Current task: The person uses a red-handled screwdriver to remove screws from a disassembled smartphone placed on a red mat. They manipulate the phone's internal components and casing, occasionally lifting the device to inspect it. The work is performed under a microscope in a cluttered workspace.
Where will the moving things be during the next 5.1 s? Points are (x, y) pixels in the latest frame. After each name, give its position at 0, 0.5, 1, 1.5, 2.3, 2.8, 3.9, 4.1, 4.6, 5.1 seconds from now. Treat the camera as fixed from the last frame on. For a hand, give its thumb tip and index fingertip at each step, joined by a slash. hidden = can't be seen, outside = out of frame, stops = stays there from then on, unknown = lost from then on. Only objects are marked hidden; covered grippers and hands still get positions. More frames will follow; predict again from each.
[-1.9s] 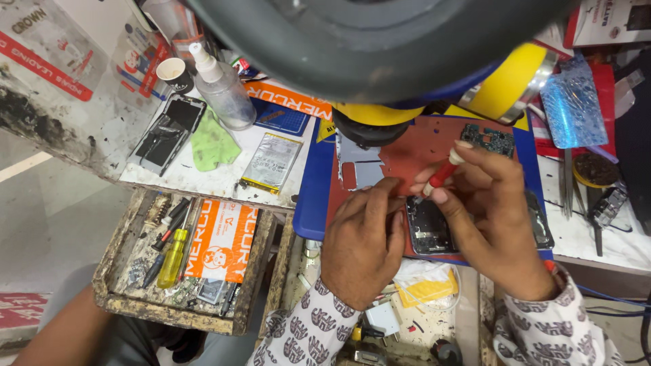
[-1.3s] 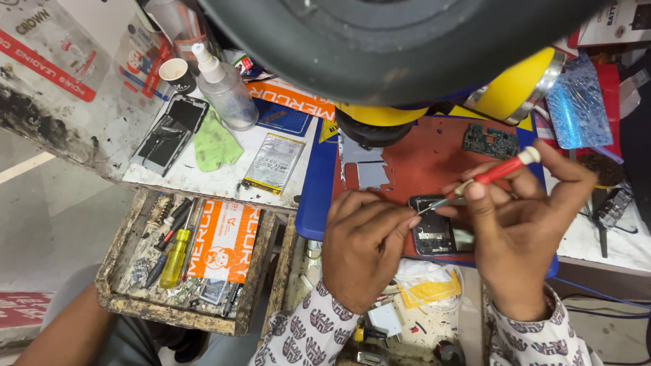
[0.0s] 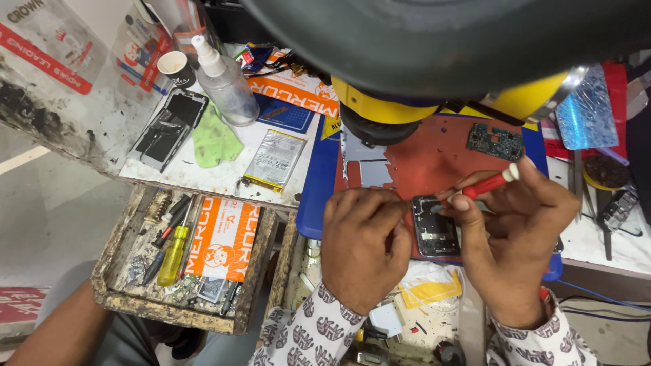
red-handled screwdriver: (480, 187) (483, 186) (475, 187) hidden hidden hidden hidden hidden (447, 186) (449, 190)
right hand: (463, 198)/(523, 169) (465, 191)/(527, 175) (460, 194)/(517, 175) (447, 189)/(466, 173) (456, 203)/(482, 199) (450, 212)/(438, 206) (451, 210)/(484, 207) (441, 212)/(437, 194) (441, 207)/(462, 185) (446, 212)/(438, 198)

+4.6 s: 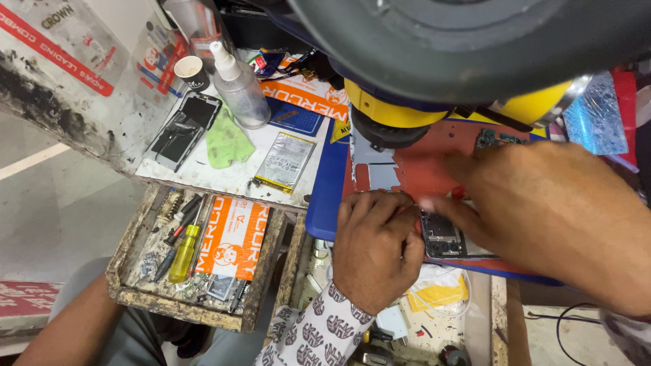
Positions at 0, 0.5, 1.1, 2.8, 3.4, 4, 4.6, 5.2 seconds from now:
red-handled screwdriver: (457, 192) (459, 197) (462, 203) hidden (505, 214) (508, 216) (493, 225) (483, 241)
disassembled black smartphone with silver battery bay: (485, 231) (485, 231) (485, 231) (485, 231) (485, 231) (485, 231) (504, 237) (496, 234)
left hand: (412, 234)/(415, 214) (412, 237)/(416, 217) (413, 236)/(418, 215) (344, 162)/(351, 154) (419, 235)/(435, 205) (417, 257)/(424, 225) (430, 273)/(428, 225) (436, 274)/(426, 223)
right hand: (451, 213)/(471, 192) (456, 218)/(448, 204) (467, 218)/(449, 193) unknown

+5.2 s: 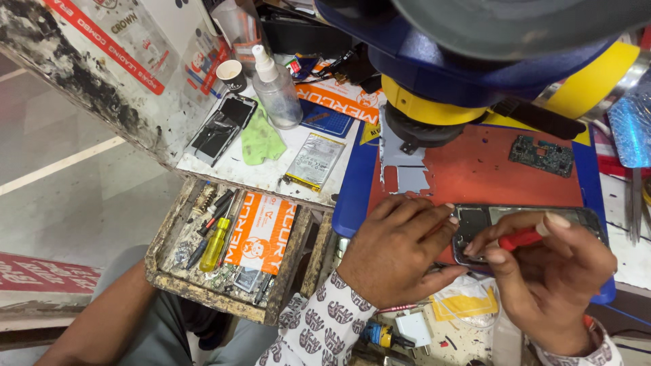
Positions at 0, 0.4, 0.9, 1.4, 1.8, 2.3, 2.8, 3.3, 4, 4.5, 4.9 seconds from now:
red-handled screwdriver: (512, 241) (515, 231) (517, 230) (502, 257) (505, 252) (500, 250) (502, 244) (501, 245) (505, 252) (498, 246) (501, 244)
disassembled black smartphone with silver battery bay: (527, 236) (525, 235) (518, 234) (517, 234) (512, 233) (511, 233) (512, 232) (510, 232) (508, 233) (501, 234) (496, 233)
right hand: (487, 247)/(548, 214) (494, 237)/(556, 201) (494, 238)/(555, 199) (480, 258)/(544, 241) (490, 263)/(536, 236) (489, 265)/(526, 234) (485, 261)/(530, 226) (476, 266)/(519, 230) (484, 258)/(514, 230) (485, 258)/(512, 229) (494, 262)/(503, 225)

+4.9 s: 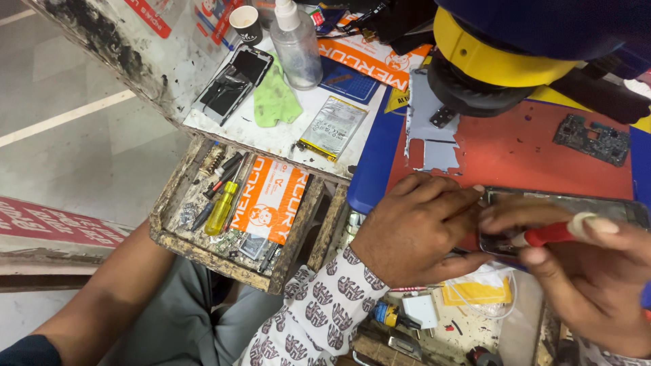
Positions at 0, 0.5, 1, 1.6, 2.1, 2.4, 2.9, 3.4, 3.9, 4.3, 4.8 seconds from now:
red-handled screwdriver: (542, 235) (546, 238) (551, 222) (545, 226) (568, 221) (566, 221) (559, 230) (549, 224) (546, 224) (543, 227) (536, 230)
right hand: (529, 253)/(549, 213) (512, 245)/(536, 214) (524, 245)/(597, 202) (516, 253)/(592, 206) (534, 236)/(635, 192) (532, 236)/(633, 191) (525, 240)/(618, 206) (527, 238)/(602, 198) (517, 248)/(600, 197) (514, 249)/(594, 198) (520, 250)/(575, 215)

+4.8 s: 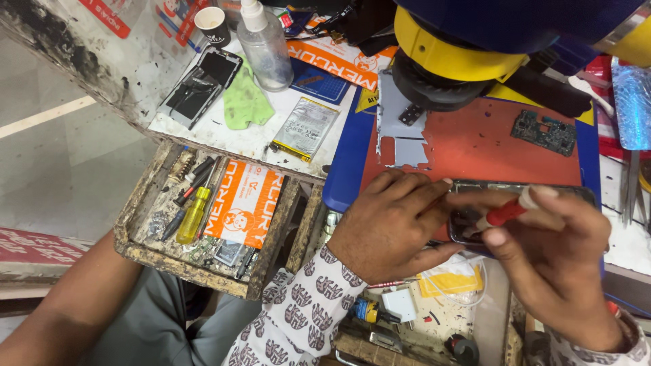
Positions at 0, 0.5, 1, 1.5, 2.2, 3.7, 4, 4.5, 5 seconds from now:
red-handled screwdriver: (501, 216) (510, 212) (483, 204) (472, 206) (486, 204) (462, 201) (460, 204) (454, 207) (459, 207)
left hand: (456, 252)/(444, 206) (457, 252)/(446, 198) (456, 251)/(448, 199) (459, 251)/(433, 213) (457, 254)/(422, 227) (455, 255)/(431, 231) (453, 255)/(434, 230) (450, 254)/(438, 224) (450, 254)/(440, 228)
right hand: (489, 235)/(534, 199) (488, 230)/(553, 184) (482, 249)/(471, 226) (475, 259)/(470, 236) (484, 251)/(473, 231) (496, 256)/(465, 223) (506, 261)/(464, 224) (494, 256)/(474, 224) (487, 259)/(472, 224)

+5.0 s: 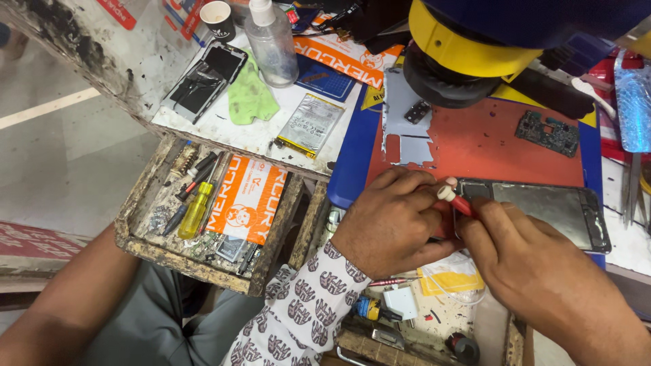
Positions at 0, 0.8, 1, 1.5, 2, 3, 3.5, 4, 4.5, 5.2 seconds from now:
red-handled screwdriver: (462, 205) (484, 128) (500, 119) (552, 138) (632, 186) (569, 205) (551, 223) (553, 221) (545, 220) (548, 215)
left hand: (454, 252)/(444, 225) (461, 253)/(422, 226) (461, 252)/(422, 226) (462, 248)/(427, 223) (463, 248)/(440, 216) (470, 249)/(472, 200) stops
right hand: (489, 257)/(475, 222) (486, 167)/(487, 148) (498, 158)/(499, 145) (540, 177)/(539, 167) (558, 224)/(611, 187) (527, 221)/(632, 177) (515, 230)/(597, 210) (523, 231)/(592, 205) (522, 231)/(584, 191) (502, 235)/(583, 193)

